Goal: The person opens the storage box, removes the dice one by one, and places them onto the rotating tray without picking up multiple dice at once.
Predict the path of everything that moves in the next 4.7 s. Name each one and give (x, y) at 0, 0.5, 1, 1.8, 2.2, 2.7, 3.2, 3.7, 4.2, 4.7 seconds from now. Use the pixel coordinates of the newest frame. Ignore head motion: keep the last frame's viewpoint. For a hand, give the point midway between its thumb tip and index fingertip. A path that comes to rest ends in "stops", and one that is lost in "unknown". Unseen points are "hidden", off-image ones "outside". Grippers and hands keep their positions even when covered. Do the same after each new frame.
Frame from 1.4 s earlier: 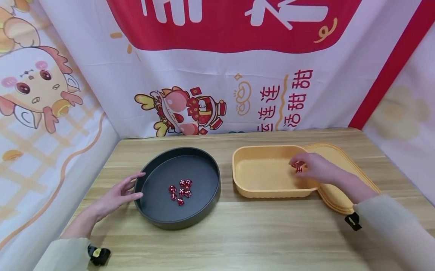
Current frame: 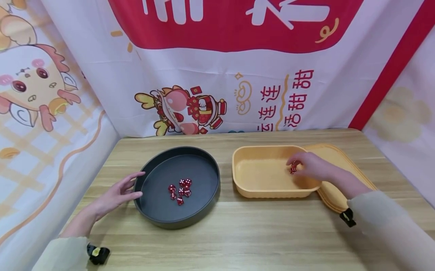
red die with white pips: (293, 170) (289, 173) (288, 176) (279, 173) (277, 166) (258, 161) (223, 171) (195, 182) (193, 188) (195, 188)
right hand: (286, 170) (282, 173) (281, 176) (274, 176) (271, 167) (253, 164) (217, 173) (190, 182) (187, 184) (203, 172)

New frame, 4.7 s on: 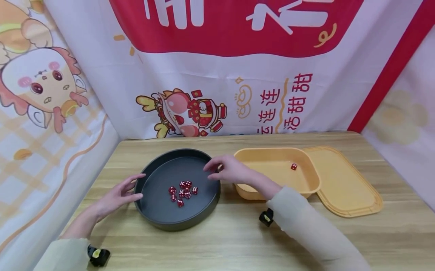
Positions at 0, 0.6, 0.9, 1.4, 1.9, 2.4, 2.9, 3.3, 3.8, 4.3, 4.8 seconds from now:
red die with white pips: (294, 166) (294, 166) (294, 166) (294, 166) (287, 167) (282, 168) (280, 170) (280, 170) (267, 161) (234, 154) (205, 164)
right hand: (203, 174) (256, 165) (274, 169) (282, 168) (280, 168) (277, 170) (275, 172) (275, 172) (262, 163) (229, 155) (200, 164)

